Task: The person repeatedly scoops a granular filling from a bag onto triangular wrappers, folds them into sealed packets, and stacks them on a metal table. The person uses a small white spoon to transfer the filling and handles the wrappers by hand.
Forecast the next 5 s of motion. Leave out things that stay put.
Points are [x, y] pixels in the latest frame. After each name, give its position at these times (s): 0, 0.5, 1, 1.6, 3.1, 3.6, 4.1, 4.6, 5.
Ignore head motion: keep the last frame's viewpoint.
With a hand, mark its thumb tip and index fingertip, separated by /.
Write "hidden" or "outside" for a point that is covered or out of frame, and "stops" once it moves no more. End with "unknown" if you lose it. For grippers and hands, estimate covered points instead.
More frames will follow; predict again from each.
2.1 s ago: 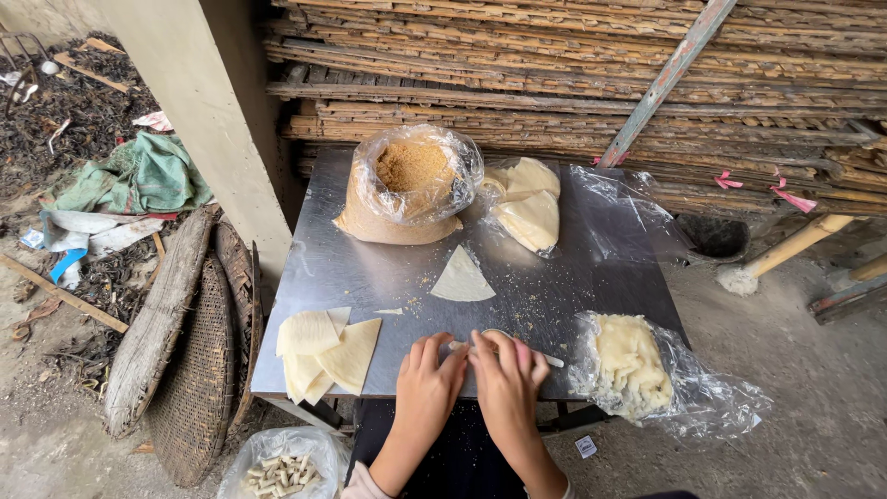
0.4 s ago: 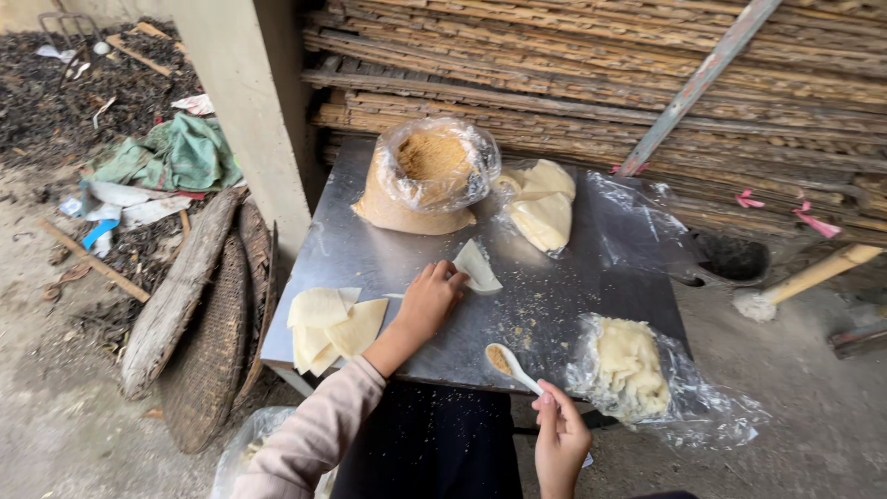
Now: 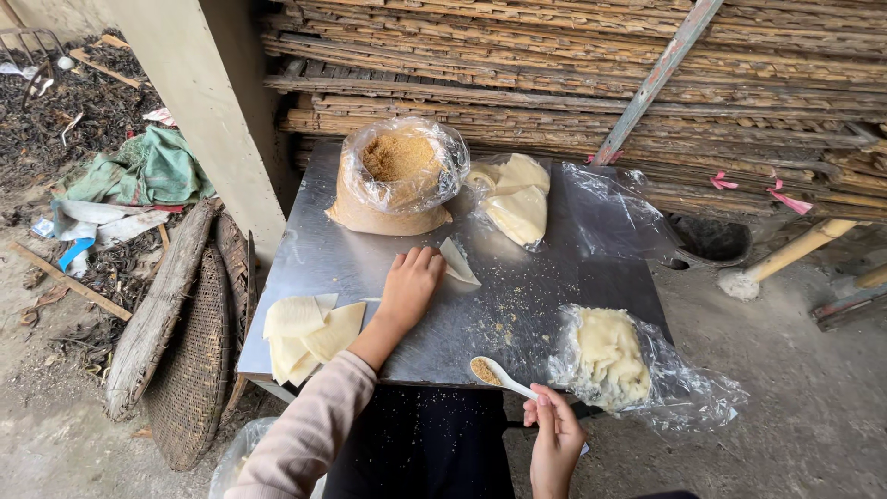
small white spoon: [500, 377] [505, 384] [488, 384] [422, 357] [448, 318] stops
triangular wrapper: [456, 265] [442, 293] [419, 337] [415, 349] [410, 345] [407, 340] [411, 337] stops
left hand: [441, 271]/[438, 265] [431, 317]/[440, 304] [412, 351]/[405, 345] [405, 382]/[409, 369] [406, 379]/[404, 368] [408, 367]/[404, 359] [408, 368]/[408, 358] [409, 364]/[410, 350] [407, 360]/[408, 342]
right hand: [544, 397]/[534, 387] [550, 404]/[541, 391] [540, 402]/[530, 391] [471, 378]/[464, 365] [418, 379]/[422, 354] [419, 352]/[420, 343] [427, 361]/[423, 344] [422, 357]/[416, 343] [420, 353]/[415, 341]

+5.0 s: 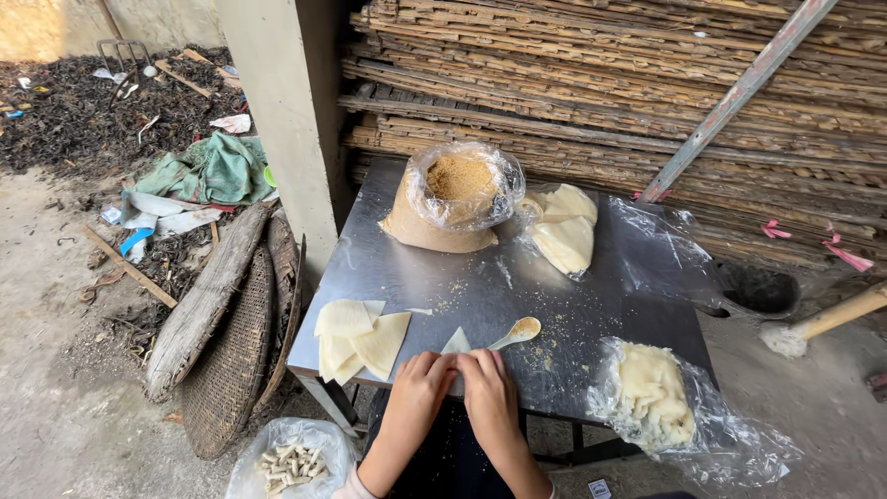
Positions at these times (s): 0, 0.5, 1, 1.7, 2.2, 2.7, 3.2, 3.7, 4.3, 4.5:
small stack of triangular wrappers: [383, 344] [383, 344] [383, 344] [383, 344] [383, 344] [383, 344] [375, 347] [439, 366] [464, 358] [460, 348]
left hand: [448, 376]/[451, 358] [451, 368]/[452, 350] [452, 362]/[454, 348] [455, 358]/[459, 337] [465, 343]/[465, 323] [292, 471]/[287, 443] [364, 396]/[372, 377] [433, 371]/[431, 359] [448, 390]/[451, 375] [447, 383]/[448, 375]
right hand: [463, 370]/[458, 358] [465, 368]/[460, 350] [466, 364]/[459, 349] [470, 352]/[466, 333] [524, 377]/[529, 353] [499, 361]/[504, 335] [522, 339]/[527, 330] [463, 384]/[468, 347] [493, 383]/[485, 368] [462, 384]/[463, 375]

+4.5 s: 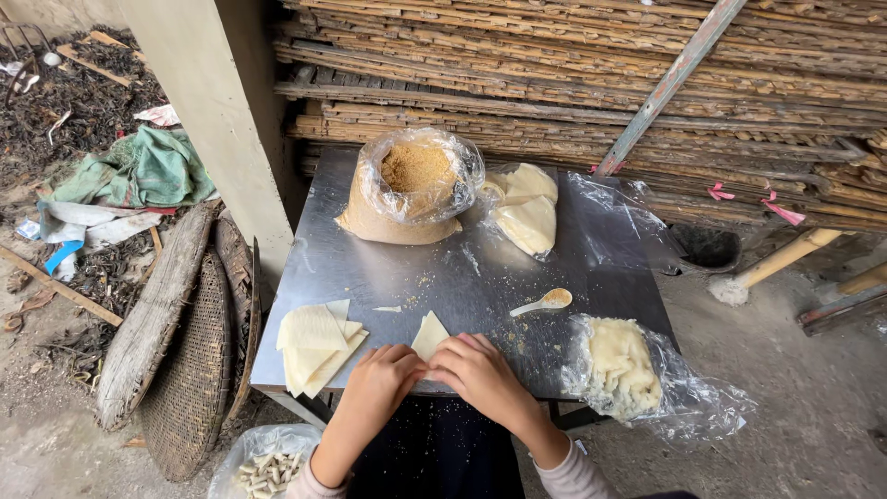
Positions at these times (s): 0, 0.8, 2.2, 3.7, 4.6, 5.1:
small stack of triangular wrappers: [431, 340] [440, 359] [392, 362] [403, 364] stops
triangular wrapper: hidden hidden [486, 359] [477, 292] [448, 264] [461, 271]
left hand: [421, 375]/[420, 367] [427, 361]/[413, 328] [372, 365]/[376, 360] [383, 371]/[389, 366] stops
right hand: [436, 374]/[436, 365] [447, 345]/[446, 345] [493, 352]/[496, 356] [480, 280]/[479, 264] [464, 274]/[462, 263] [456, 286]/[463, 288]

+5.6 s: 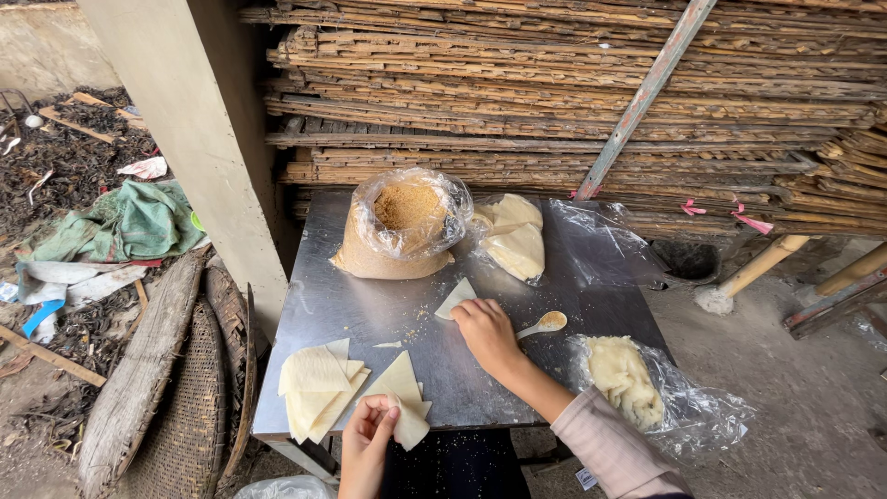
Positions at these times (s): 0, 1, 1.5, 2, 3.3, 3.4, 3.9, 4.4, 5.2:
small stack of triangular wrappers: [401, 398] [390, 396] [383, 379] [389, 381] [404, 389] [401, 392] [441, 415] [444, 397] [444, 397]
triangular wrapper: hidden [472, 361] [448, 357] [456, 408] [464, 328] stops
triangular wrapper: hidden hidden hidden hidden hidden hidden hidden [502, 347] [464, 358]
left hand: [394, 410]/[394, 404] [368, 414]/[361, 400] [417, 397]/[407, 366] [448, 404]/[449, 397] [386, 423]/[389, 387] [380, 417]/[383, 390] [427, 379]/[430, 369] [456, 383]/[448, 350] [443, 378]/[440, 371]
right hand: [462, 321]/[454, 313] [476, 342]/[467, 350] [459, 346]/[446, 350] [462, 403]/[452, 375] [509, 351]/[510, 334] [518, 346]/[520, 330] [446, 396]/[443, 385] [498, 333]/[497, 329] [482, 380]/[486, 367]

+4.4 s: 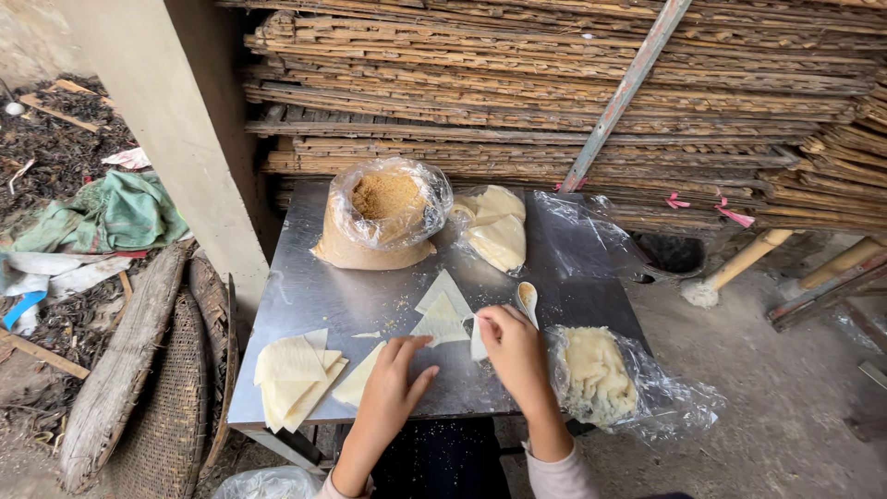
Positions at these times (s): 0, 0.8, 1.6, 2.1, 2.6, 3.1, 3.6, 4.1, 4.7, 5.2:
small stack of triangular wrappers: [360, 378] [360, 378] [360, 378] [360, 378] [377, 392] [378, 394] [370, 382] stops
triangular wrapper: [480, 338] [443, 349] [438, 341] stops
triangular wrapper: hidden hidden hidden hidden hidden hidden [429, 352] [442, 379] [430, 395] [443, 355]
left hand: [434, 374]/[427, 341] [423, 369]/[419, 362] [375, 406]/[378, 380] [367, 388]/[370, 382] [373, 383]/[373, 380] [375, 402]/[365, 380] [376, 408]/[373, 383] [425, 421]/[410, 381] [426, 398]/[429, 387] [424, 383]/[430, 369]
right hand: [477, 324]/[476, 320] [462, 371]/[466, 359] [472, 385]/[475, 373] [432, 397]/[433, 383] [385, 383]/[391, 368] [406, 372]/[405, 368] [436, 349]/[434, 348] [447, 371]/[439, 367] [449, 396]/[440, 380] [458, 383]/[460, 376]

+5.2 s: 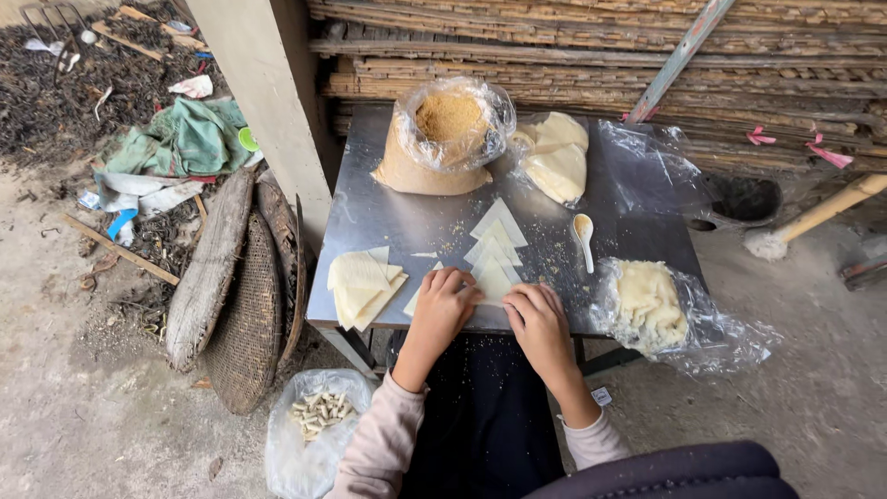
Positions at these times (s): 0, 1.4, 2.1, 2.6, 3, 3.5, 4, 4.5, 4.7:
small stack of triangular wrappers: [419, 297] [454, 330] [455, 301] [450, 308] [449, 312] [441, 317] [387, 291] stops
triangular wrapper: hidden hidden hidden hidden [461, 334] [470, 316] [483, 308] [496, 306] [494, 308]
left hand: [472, 307]/[478, 294] [439, 313]/[437, 309] [455, 325]/[449, 317] [451, 323]/[455, 318] [449, 321]/[453, 320] [429, 317]/[426, 312] [396, 302]/[373, 279] [484, 325]/[484, 303] [484, 319]/[480, 291]
right hand: [505, 308]/[507, 302] [461, 321]/[458, 319] [464, 329]/[457, 314] [456, 330]/[461, 320] [466, 322]/[462, 314] [483, 309]/[475, 306] [499, 313]/[497, 308] [512, 329]/[512, 323] [510, 332]/[511, 325]

